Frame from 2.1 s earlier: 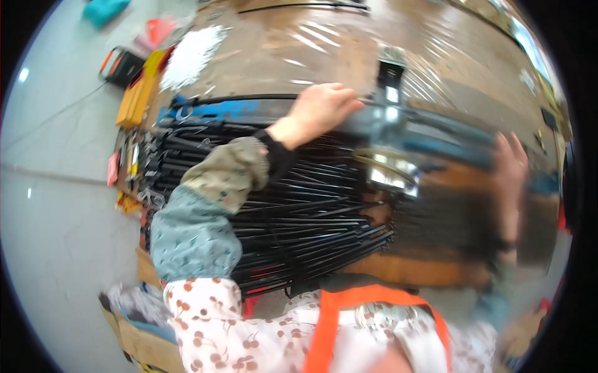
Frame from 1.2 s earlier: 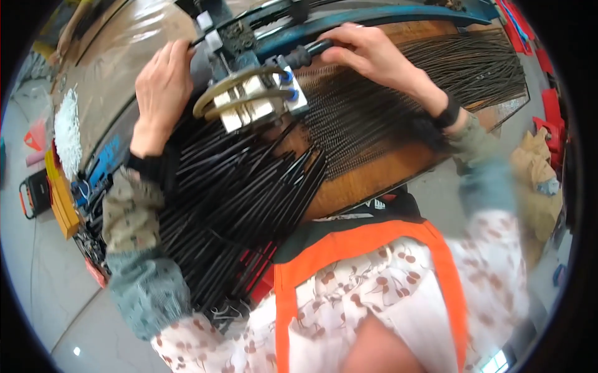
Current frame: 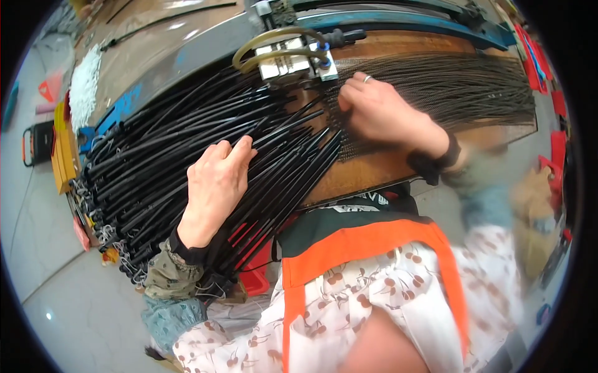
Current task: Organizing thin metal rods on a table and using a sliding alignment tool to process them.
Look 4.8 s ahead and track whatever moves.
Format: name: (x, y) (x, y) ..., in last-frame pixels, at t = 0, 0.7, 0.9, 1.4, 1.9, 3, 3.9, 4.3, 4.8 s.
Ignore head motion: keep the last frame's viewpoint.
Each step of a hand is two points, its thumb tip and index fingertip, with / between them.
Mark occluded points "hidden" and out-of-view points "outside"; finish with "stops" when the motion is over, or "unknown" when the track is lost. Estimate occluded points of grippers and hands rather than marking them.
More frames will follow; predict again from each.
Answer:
black umbrella shaft: (220, 163) (312, 130) (353, 121) outside (506, 25) (76, 10) (63, 122) (120, 57) (128, 71)
long thin coil spring: hidden (448, 111) (415, 102) (456, 34) (496, 53) outside outside outside hidden
left hand: (249, 153)/(248, 143) (268, 147)/(275, 124) (273, 126)/(284, 105) outside outside (72, 29)/(73, 23) (92, 108)/(86, 99) (219, 16)/(207, 21) (233, 18)/(225, 24)
right hand: (358, 109)/(351, 103) (350, 128)/(347, 89) (340, 118)/(336, 85) (463, 42)/(468, 29) (492, 60)/(501, 54) (426, 20)/(424, 11) outside (451, 3)/(452, 2) (445, 3)/(447, 1)

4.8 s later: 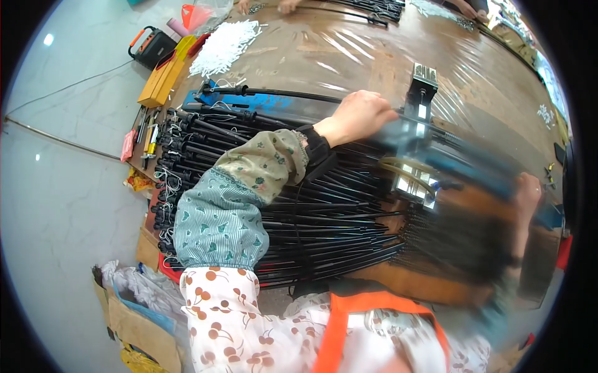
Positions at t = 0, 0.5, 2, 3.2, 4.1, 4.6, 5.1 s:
black umbrella shaft: (327, 99) (315, 98) hidden (335, 49) stops
black umbrella shaft: hidden hidden (298, 213) (370, 190) (425, 120) (385, 146) (278, 35)
long thin coil spring: hidden hidden hidden (469, 241) (506, 220) (495, 229) (483, 87)
left hand: (393, 116)/(384, 114) (386, 111)/(374, 111) (332, 222)/(326, 219) (395, 212)/(399, 206) (435, 131)/(468, 130) (384, 151)/(418, 146) (286, 41)/(282, 34)
right hand: (522, 178)/(524, 176) (487, 200)/(490, 186) (389, 228)/(389, 219) (413, 233)/(420, 209) (492, 200)/(514, 180) (454, 204)/(471, 190) (490, 182)/(490, 176)

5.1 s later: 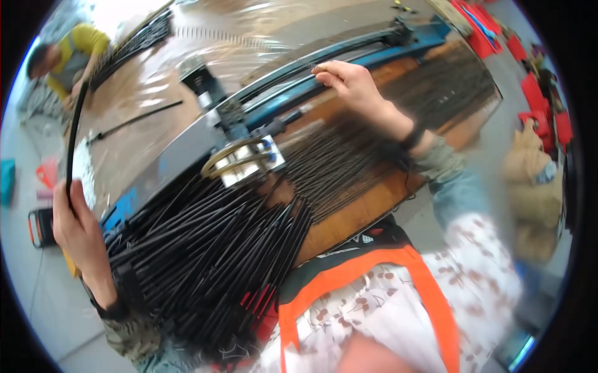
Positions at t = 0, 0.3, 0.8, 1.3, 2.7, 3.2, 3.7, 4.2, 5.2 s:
black umbrella shaft: (69, 186) (80, 222) (98, 217) (141, 168) (152, 156) hidden hidden hidden hidden
black umbrella shaft: hidden hidden hidden hidden hidden hidden (185, 269) (235, 235) (228, 100)
long thin coil spring: (206, 34) (207, 42) (114, 98) hidden hidden hidden hidden hidden hidden
black valve lever: (292, 117) hidden hidden hidden (287, 113) (275, 125) stops
left hand: (74, 185)/(71, 181) (82, 214)/(77, 209) (101, 211)/(95, 205) (193, 127)/(182, 135) (191, 122)/(186, 126) (218, 246)/(206, 248) (240, 230)/(235, 229) (268, 214)/(266, 209) (276, 100)/(304, 62)
right hand: (318, 75)/(315, 70) (194, 110)/(194, 105) (225, 78)/(230, 76) (374, 33)/(376, 31) (306, 118)/(304, 105) (301, 179)/(304, 169) (294, 191)/(292, 185) (305, 183)/(303, 171) (352, 86)/(351, 66)

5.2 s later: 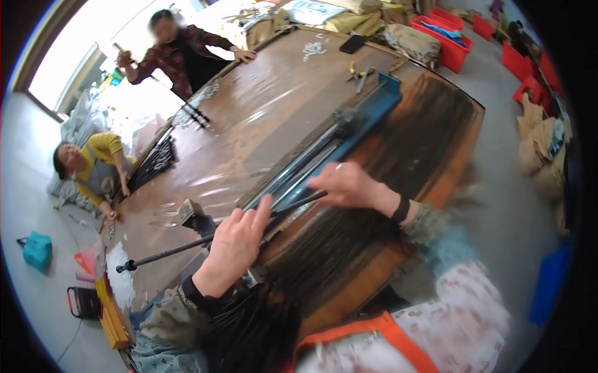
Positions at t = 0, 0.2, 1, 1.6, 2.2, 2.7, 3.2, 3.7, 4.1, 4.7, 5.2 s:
black umbrella shaft: (220, 237) (201, 248) (180, 285) (183, 282) (118, 285) (134, 313) (164, 275) (167, 283) (172, 279) (173, 276) (151, 256)
long thin coil spring: (374, 177) (358, 166) (326, 194) (325, 195) (198, 162) (133, 212) (260, 190) hidden hidden hidden hidden
black valve lever: (254, 250) (254, 250) (254, 250) (254, 250) (254, 250) (254, 250) (254, 250) (254, 250) (254, 250) (259, 244) (265, 242)
left hand: (256, 228)/(268, 196) (232, 236)/(238, 219) (191, 281)/(196, 265) (190, 284)/(198, 259) (121, 280)/(114, 271) (137, 312)/(129, 303) (198, 249)/(196, 246) (205, 253)/(201, 253) (200, 253)/(197, 257) (200, 251)/(197, 254) (166, 246)/(158, 238)
right hand: (321, 194)/(311, 181) (311, 193)/(303, 173) (281, 223)/(281, 215) (286, 219)/(276, 197) (217, 218)/(215, 215) (202, 253)/(206, 247) (332, 128)/(330, 125) (330, 135)/(329, 132) (294, 217)/(285, 209) (272, 245)/(265, 237) (304, 262)/(297, 260)

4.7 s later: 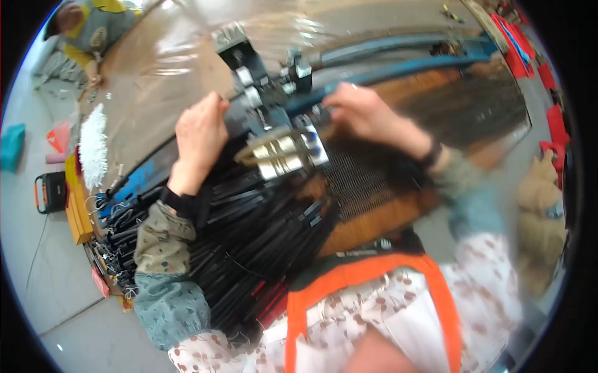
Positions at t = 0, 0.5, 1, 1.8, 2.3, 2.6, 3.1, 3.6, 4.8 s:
black umbrella shaft: (176, 138) (149, 35) stops
black umbrella shaft: hidden hidden hidden hidden (242, 235) (250, 223) (285, 83) (325, 68) (232, 140)
long thin coil spring: hidden hidden hidden hidden (410, 153) (430, 145) (448, 90) (460, 86) (425, 102)
left hand: (224, 106)/(219, 110) (173, 94)/(165, 83) (111, 210)/(86, 204) (243, 237)/(234, 234) (277, 220)/(273, 213) (291, 214)/(288, 205) (300, 93)/(336, 64) (345, 75)/(362, 63) (272, 132)/(301, 106)
right hand: (334, 119)/(329, 106) (353, 154)/(348, 148) (346, 160)/(345, 150) (340, 154)/(337, 143) (327, 191)/(324, 182) (342, 184)/(326, 175) (403, 97)/(408, 66) (465, 78)/(471, 74) (387, 105)/(391, 98)

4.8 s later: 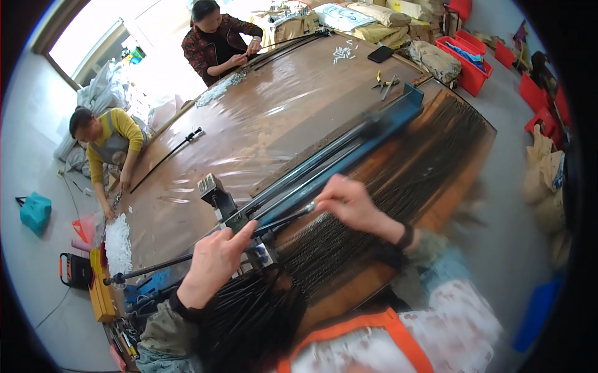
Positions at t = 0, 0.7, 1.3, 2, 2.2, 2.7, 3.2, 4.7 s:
black umbrella shaft: (213, 250) (116, 249) (136, 277) (180, 253) (182, 254) (184, 256) (182, 256) (163, 203)
long thin coil spring: (350, 191) (222, 158) (153, 201) hidden hidden hidden hidden hidden
left hand: (239, 243)/(253, 224) (119, 249)/(115, 244) (136, 276)/(130, 268) (212, 231)/(207, 235) (214, 230)/(211, 237) (214, 232)/(211, 235) (213, 234)/(209, 239) (214, 297)/(218, 284)
right hand: (318, 207)/(319, 200) (269, 189)/(265, 184) (219, 228)/(223, 223) (354, 133)/(353, 132) (352, 134)/(353, 133) (322, 194)/(314, 187) (292, 236)/(283, 226) (305, 252)/(296, 247)

